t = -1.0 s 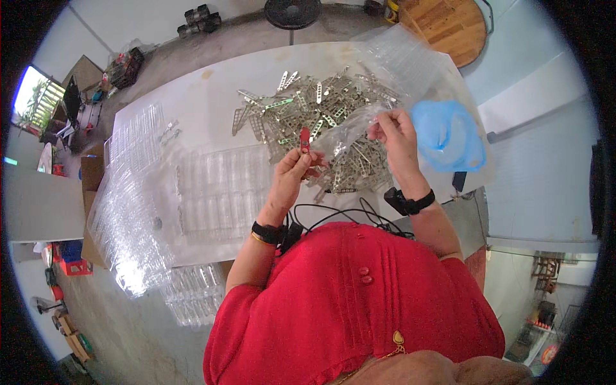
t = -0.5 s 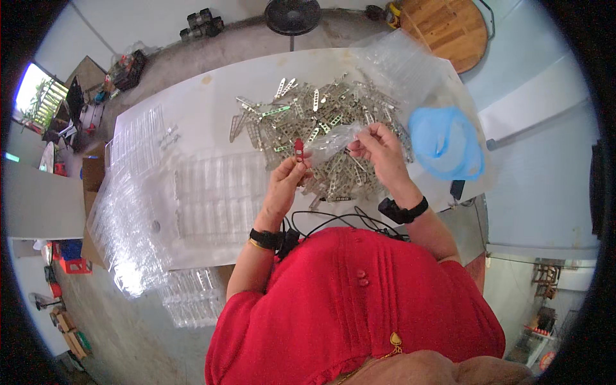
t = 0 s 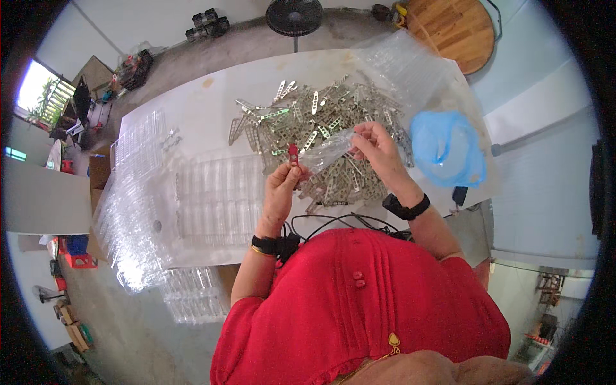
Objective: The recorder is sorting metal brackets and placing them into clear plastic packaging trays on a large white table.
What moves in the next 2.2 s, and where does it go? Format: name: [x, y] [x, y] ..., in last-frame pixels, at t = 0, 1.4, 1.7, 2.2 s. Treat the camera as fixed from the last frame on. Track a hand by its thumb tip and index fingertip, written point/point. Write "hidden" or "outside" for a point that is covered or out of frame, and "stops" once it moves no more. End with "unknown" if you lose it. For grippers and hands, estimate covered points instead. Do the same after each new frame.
shiny reddish metal bracket: [294, 156] [301, 168] stops
narrow clear plastic sleeve: [327, 151] [335, 164] [335, 169] [330, 168]
left hand: [296, 169]/[302, 168] [299, 181]/[304, 181] stops
right hand: [358, 135]/[358, 134] [367, 145]/[366, 151] [371, 150]/[370, 151] [356, 144]/[355, 146]

